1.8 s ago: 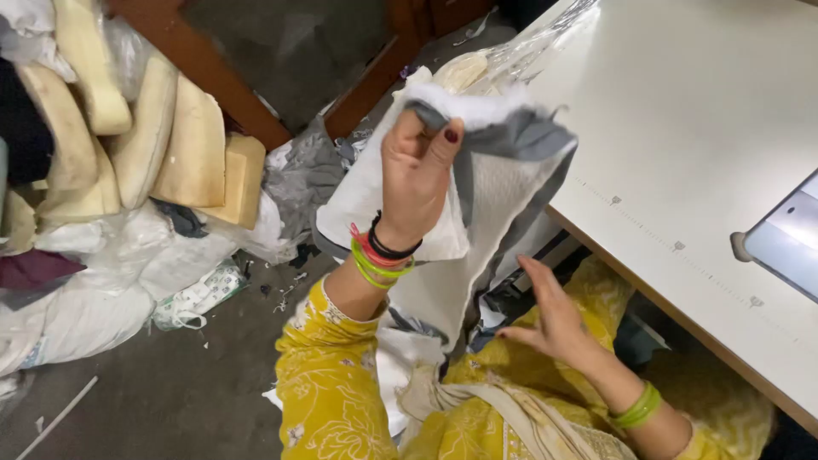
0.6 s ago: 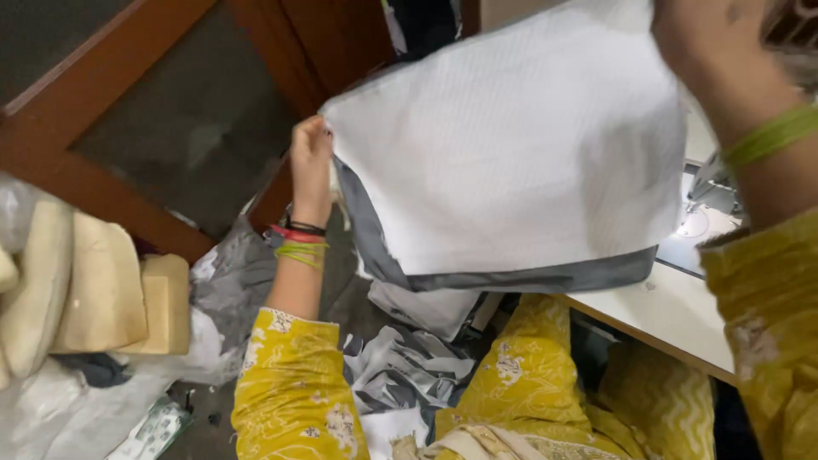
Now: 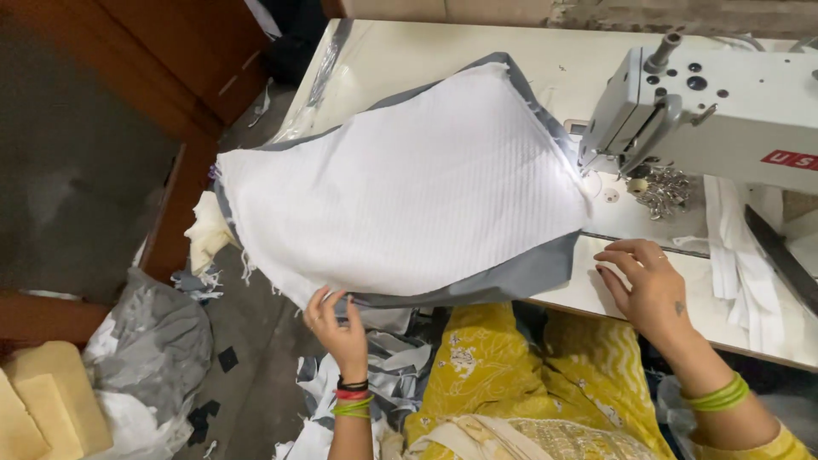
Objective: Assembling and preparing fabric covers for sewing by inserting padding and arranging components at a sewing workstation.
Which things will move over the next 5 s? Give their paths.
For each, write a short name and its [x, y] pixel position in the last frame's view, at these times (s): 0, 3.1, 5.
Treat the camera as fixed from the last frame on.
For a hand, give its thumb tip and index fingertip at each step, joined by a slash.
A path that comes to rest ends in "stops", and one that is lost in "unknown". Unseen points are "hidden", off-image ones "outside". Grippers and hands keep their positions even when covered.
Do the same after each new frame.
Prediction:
white padded fabric panel with grey border: [409, 192] [430, 176] [424, 163]
left hand: [353, 304]/[342, 291] [495, 333]/[498, 308] [635, 253]/[642, 237]
right hand: [600, 270]/[600, 257] outside outside

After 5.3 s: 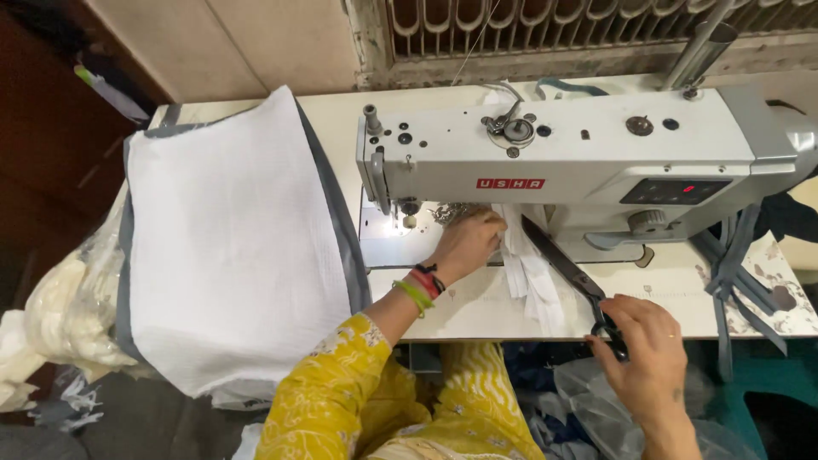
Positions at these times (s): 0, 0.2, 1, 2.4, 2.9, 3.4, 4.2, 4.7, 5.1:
white padded fabric panel with grey border: [236, 249] [236, 249] [236, 249] [273, 257] [289, 282] [281, 272] [284, 279] stops
white zipper strip: hidden hidden [500, 241] hidden hidden [433, 283] [380, 316] [369, 268] [377, 265]
left hand: [496, 239]/[500, 230] [507, 215]/[509, 210] [490, 252]/[493, 248] [255, 295]/[238, 280] [267, 319]/[250, 304] [291, 346]/[275, 334] [303, 267]/[307, 263] [301, 177]/[301, 175] [313, 177]/[311, 175]
right hand: [594, 343]/[612, 311] [588, 329]/[592, 298] [582, 321]/[577, 304] unknown

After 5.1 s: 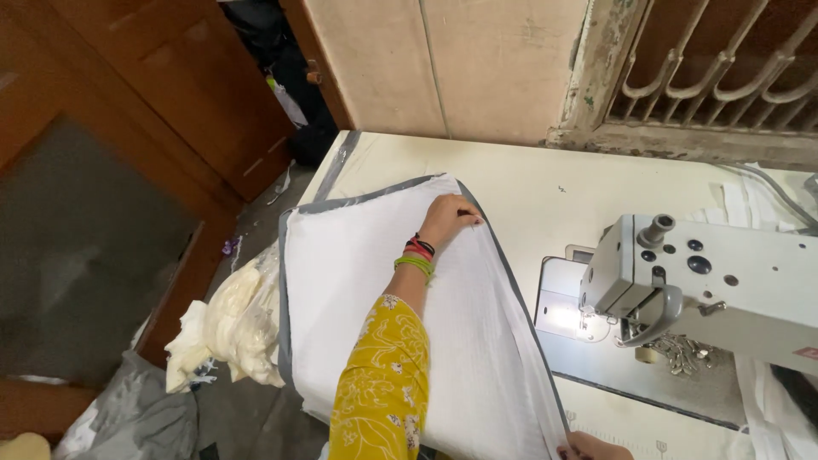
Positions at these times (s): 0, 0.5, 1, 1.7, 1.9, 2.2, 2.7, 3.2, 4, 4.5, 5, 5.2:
white padded fabric panel with grey border: [415, 313] [415, 313] [415, 313] [415, 313] [417, 313] [421, 322] [428, 363] [441, 385] [444, 382] [441, 362] [434, 367] [433, 369]
white zipper strip: [520, 332] [528, 336] [550, 338] [539, 344] [541, 346] [545, 352] [558, 434] outside outside [585, 444] [564, 449] [563, 451]
left hand: [480, 221]/[478, 218] [488, 220]/[483, 211] [506, 239]/[499, 238] [508, 253]/[498, 224] [510, 255]/[499, 224] [512, 263]/[499, 225] [559, 395]/[563, 337] outside/[577, 401] [580, 456]/[594, 398] [557, 382]/[575, 347] [566, 352]/[561, 333] [568, 346]/[561, 326]
right hand: [563, 443]/[568, 442] outside/[574, 424] outside/[607, 459] outside outside outside/[603, 455] [606, 447]/[607, 414] [600, 401]/[605, 393] [607, 404]/[616, 396] outside outside outside

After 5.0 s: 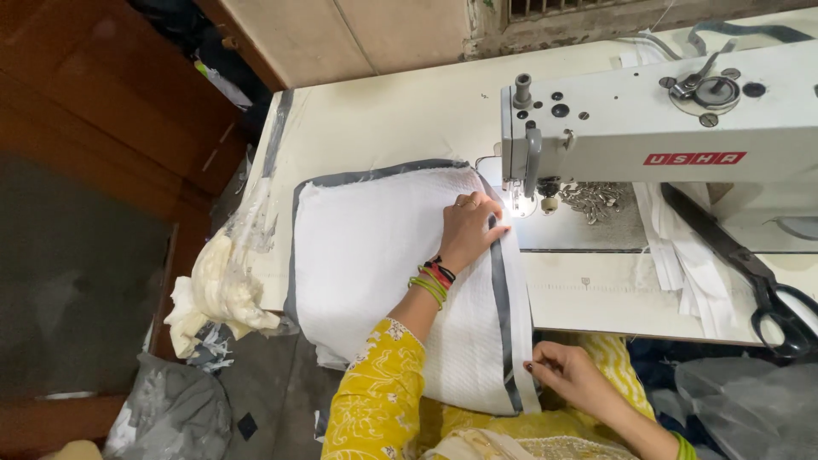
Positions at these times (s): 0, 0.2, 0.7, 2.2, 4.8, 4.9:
left hand: [506, 230]/[498, 215] [507, 224]/[497, 209] [495, 213]/[488, 212] [524, 277]/[522, 235] [508, 265]/[509, 227] [507, 263]/[509, 230]
right hand: [529, 368]/[537, 375] [529, 369]/[535, 377] [520, 373]/[528, 382] [559, 276]/[551, 261] unknown

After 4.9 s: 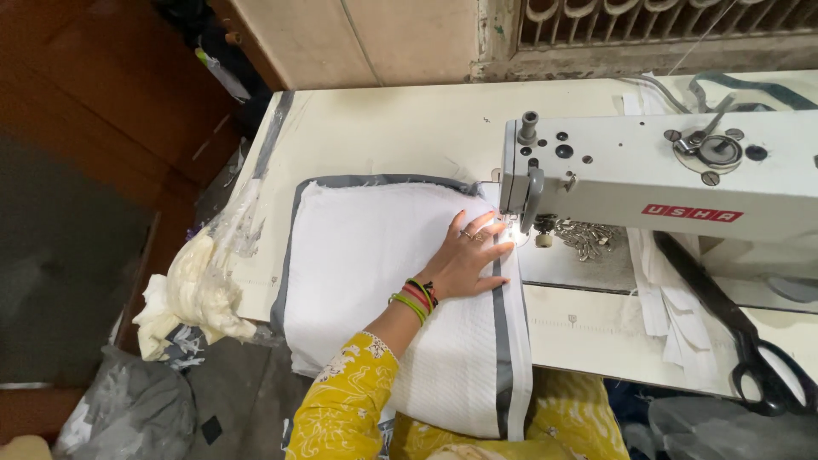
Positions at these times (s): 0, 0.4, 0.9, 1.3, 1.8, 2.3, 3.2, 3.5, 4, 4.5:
white padded fabric panel with grey border: [403, 296] [405, 290] [403, 288] [402, 286] [411, 277] [407, 272] [398, 272] [396, 271] [407, 254] [408, 245]
white zipper strip: [518, 314] [518, 312] [517, 312] [518, 311] [526, 317] [517, 317] [517, 316] [517, 317] [518, 294] [523, 267]
left hand: [505, 281]/[510, 247] [504, 277]/[511, 250] [503, 273]/[510, 247] [502, 266]/[510, 241] [476, 253]/[466, 223] [407, 258]/[385, 226] [516, 364]/[524, 329] [509, 358]/[523, 323] [511, 312]/[525, 285] [513, 275]/[527, 250]

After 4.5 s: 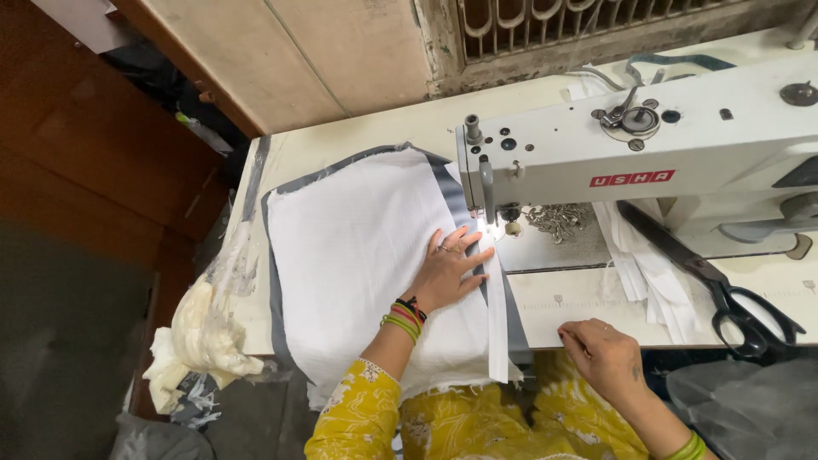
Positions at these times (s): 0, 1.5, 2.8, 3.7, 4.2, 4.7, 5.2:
white padded fabric panel with grey border: [383, 268] [393, 267] [393, 262] [380, 257] [375, 238] [372, 230] [373, 229]
white zipper strip: [495, 271] [496, 263] [500, 267] [486, 241] [481, 220] [481, 219] [477, 226]
left hand: [484, 279]/[492, 254] [366, 276]/[351, 251] [501, 362]/[506, 354] [483, 340]/[492, 313] [477, 299]/[488, 273] [472, 277]/[477, 245] [390, 288]/[360, 260]
right hand: [564, 336]/[565, 329] [510, 402]/[503, 403] [513, 398]/[514, 407] [589, 339]/[587, 317] [590, 320]/[589, 303] [541, 310]/[536, 287] [501, 299]/[494, 291]

